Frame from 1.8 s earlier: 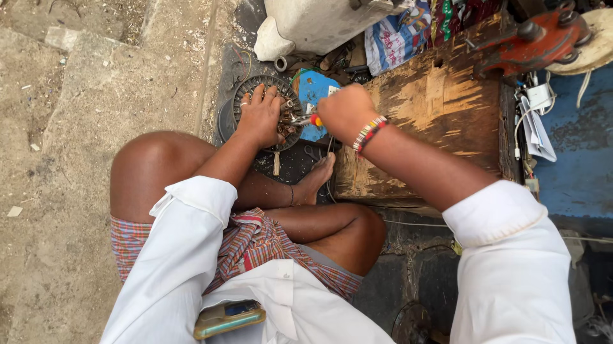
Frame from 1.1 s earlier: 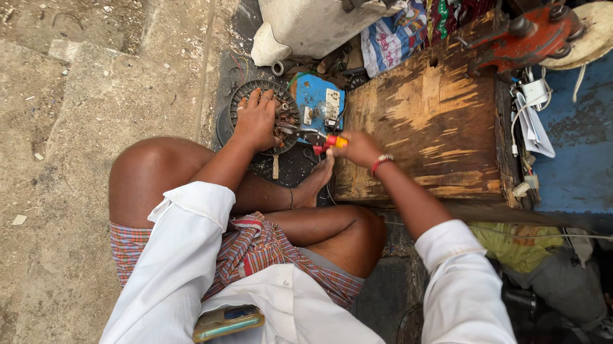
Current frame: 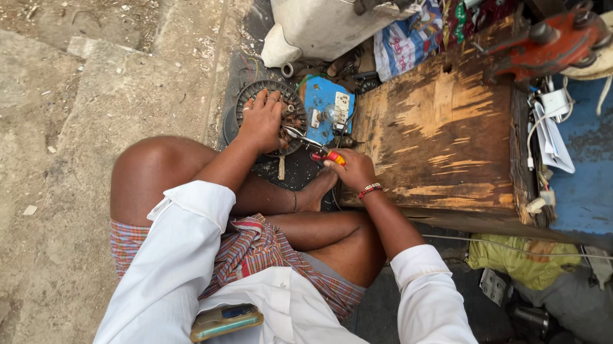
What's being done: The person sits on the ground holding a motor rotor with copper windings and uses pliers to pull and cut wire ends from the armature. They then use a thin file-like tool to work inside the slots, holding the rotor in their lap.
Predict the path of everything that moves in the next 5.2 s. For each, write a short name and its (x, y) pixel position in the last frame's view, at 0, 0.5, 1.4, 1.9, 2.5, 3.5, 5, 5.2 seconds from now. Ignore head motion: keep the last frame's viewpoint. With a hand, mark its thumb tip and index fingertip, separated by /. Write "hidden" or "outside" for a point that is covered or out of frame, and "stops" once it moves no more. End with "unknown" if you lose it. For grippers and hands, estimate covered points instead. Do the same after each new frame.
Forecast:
red and yellow handled snips: (321, 150) (325, 138) (333, 134) (321, 182) (321, 190) (359, 182) (334, 176) (337, 173)
motor rotor with copper windings: (276, 118) (276, 119) (277, 118) (285, 124) (287, 121) (293, 121) stops
left hand: (283, 148)/(282, 106) (282, 147)/(282, 105) (286, 150)/(284, 100) (284, 128)/(267, 93) (269, 117)/(269, 104) (290, 147)/(288, 119) (276, 112)/(281, 101) (277, 113)/(280, 102)
right hand: (325, 163)/(332, 152) (335, 150)/(348, 142) (341, 149)/(357, 145) (327, 199)/(323, 196) (329, 218)/(326, 212) (366, 222)/(362, 216) (340, 197)/(339, 195) (344, 194)/(345, 194)

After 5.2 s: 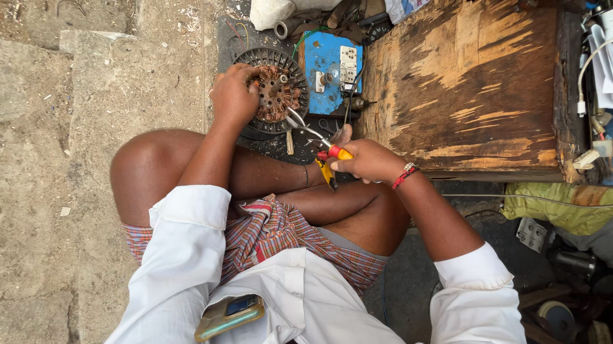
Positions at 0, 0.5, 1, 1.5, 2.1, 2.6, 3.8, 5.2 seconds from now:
red and yellow handled snips: (325, 145) (325, 144) (320, 142) (318, 142) (319, 133) (316, 139) (317, 136) (306, 152)
left hand: (256, 88)/(258, 74) (263, 96)/(265, 71) (264, 103)/(272, 76) (262, 101)/(269, 79) (260, 103)/(268, 79) (264, 102)/(270, 79) (262, 107)/(267, 79) (275, 89)/(265, 80)
right hand: (333, 168)/(336, 166) (334, 165)/(336, 159) (328, 163)/(335, 155) (321, 159)/(331, 151) (322, 150)/(330, 144) (319, 153)/(331, 147) (319, 155)/(331, 147) (316, 176)/(302, 157)

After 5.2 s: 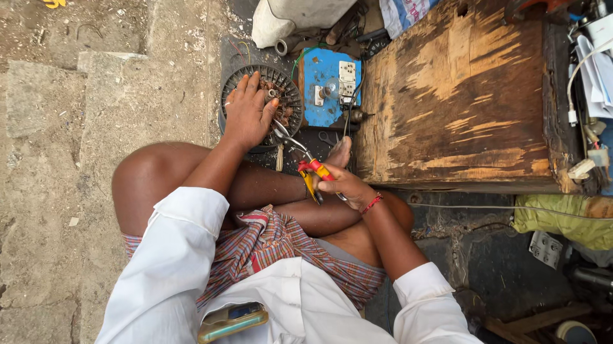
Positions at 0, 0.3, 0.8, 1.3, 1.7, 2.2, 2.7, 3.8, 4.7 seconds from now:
red and yellow handled snips: (307, 162) (306, 162) (313, 164) (318, 155) (323, 144) (317, 115) (290, 92) (322, 158) (314, 162)
left hand: (276, 100)/(267, 93) (277, 100)/(269, 93) (277, 101)/(270, 97) (276, 144)/(273, 88) (277, 138)/(276, 93) stops
right hand: (316, 185)/(304, 167) (321, 186)/(309, 166) (321, 180)/(316, 171) (318, 171)/(324, 177) (325, 163)/(337, 168) (334, 134)/(359, 120) (310, 103)/(318, 75) (324, 173)/(324, 169) (314, 174)/(321, 173)

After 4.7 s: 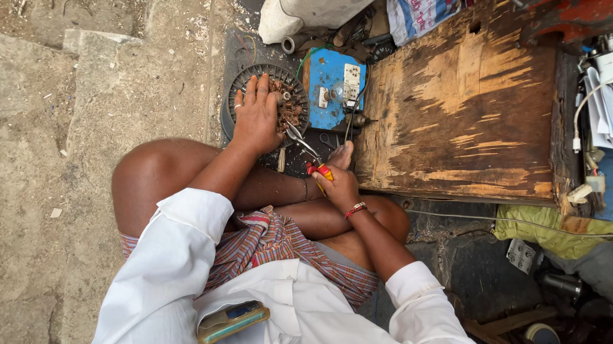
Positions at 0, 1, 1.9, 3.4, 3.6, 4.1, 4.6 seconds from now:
red and yellow handled snips: (314, 162) (313, 157) (323, 148) (307, 148) (310, 147) (313, 150) (319, 143)
left hand: (282, 137)/(277, 96) (281, 134)/(275, 96) (281, 131)/(275, 91) (278, 134)/(263, 82) (284, 112)/(270, 79) (284, 92)/(271, 79) (284, 93)/(271, 82)
right hand: (314, 174)/(320, 173) (314, 171)/(317, 170) (326, 165)/(324, 151) (310, 158)/(320, 146) (315, 159)/(327, 149) (316, 165)/(331, 164) (324, 156)/(333, 153)

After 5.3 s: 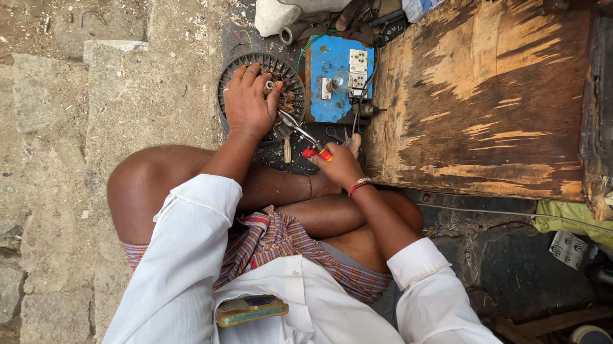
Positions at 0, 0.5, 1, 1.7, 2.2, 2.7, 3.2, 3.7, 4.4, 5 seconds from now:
red and yellow handled snips: (311, 144) (306, 145) (305, 141) (309, 136) (300, 130) (302, 127) (343, 135) (326, 146) (332, 150) (313, 173)
motor rotor with copper windings: (265, 98) (265, 99) (265, 94) (264, 92) (258, 83) (258, 82) (262, 84) (265, 86) (273, 92) (272, 92)
left hand: (278, 87)/(268, 76) (276, 87)/(265, 76) (272, 81)/(261, 71) (275, 78)/(263, 69) (269, 64)/(258, 61) (272, 69)/(259, 61) (286, 80)/(273, 60) (280, 82)/(272, 73) (262, 101)/(261, 103) (300, 169)/(302, 164)
right hand: (312, 158)/(327, 160) (307, 155)/(322, 155) (307, 147)/(319, 145) (308, 143)/(322, 141) (295, 135)/(307, 132) (297, 133)/(307, 134) (341, 152)/(356, 157) (322, 165)/(334, 163) (338, 166)/(346, 170) (319, 191)/(311, 183)

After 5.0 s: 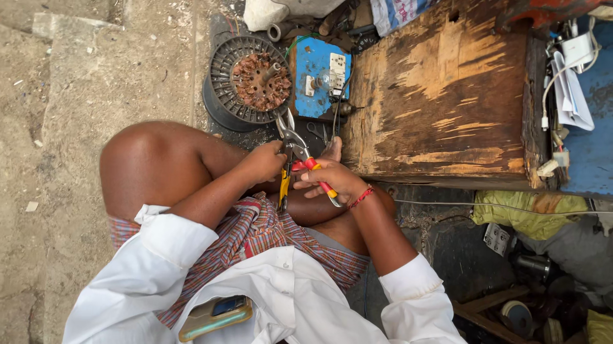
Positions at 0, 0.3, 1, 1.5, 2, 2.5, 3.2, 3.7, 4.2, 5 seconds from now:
red and yellow handled snips: (299, 160) (296, 157) (293, 147) (306, 135) (304, 135) (305, 132) (301, 138) (305, 131) (305, 133) (314, 132)
left hand: (284, 157)/(284, 154) (248, 109)/(247, 106) (257, 83)/(265, 67) (265, 86)/(267, 66) (278, 79)/(266, 68) (274, 78)/(263, 69) (276, 78)/(264, 72) (274, 76)/(261, 68) (272, 76)/(260, 69) (275, 76)/(265, 66)
right hand: (305, 176)/(295, 170) (300, 173)/(294, 172) (295, 167)/(307, 166) (314, 153)/(319, 149) (304, 151)/(305, 146) (309, 144)/(312, 140) (309, 158)/(301, 147) (315, 145)/(314, 134) (312, 149)/(305, 142) (316, 149)/(316, 140)

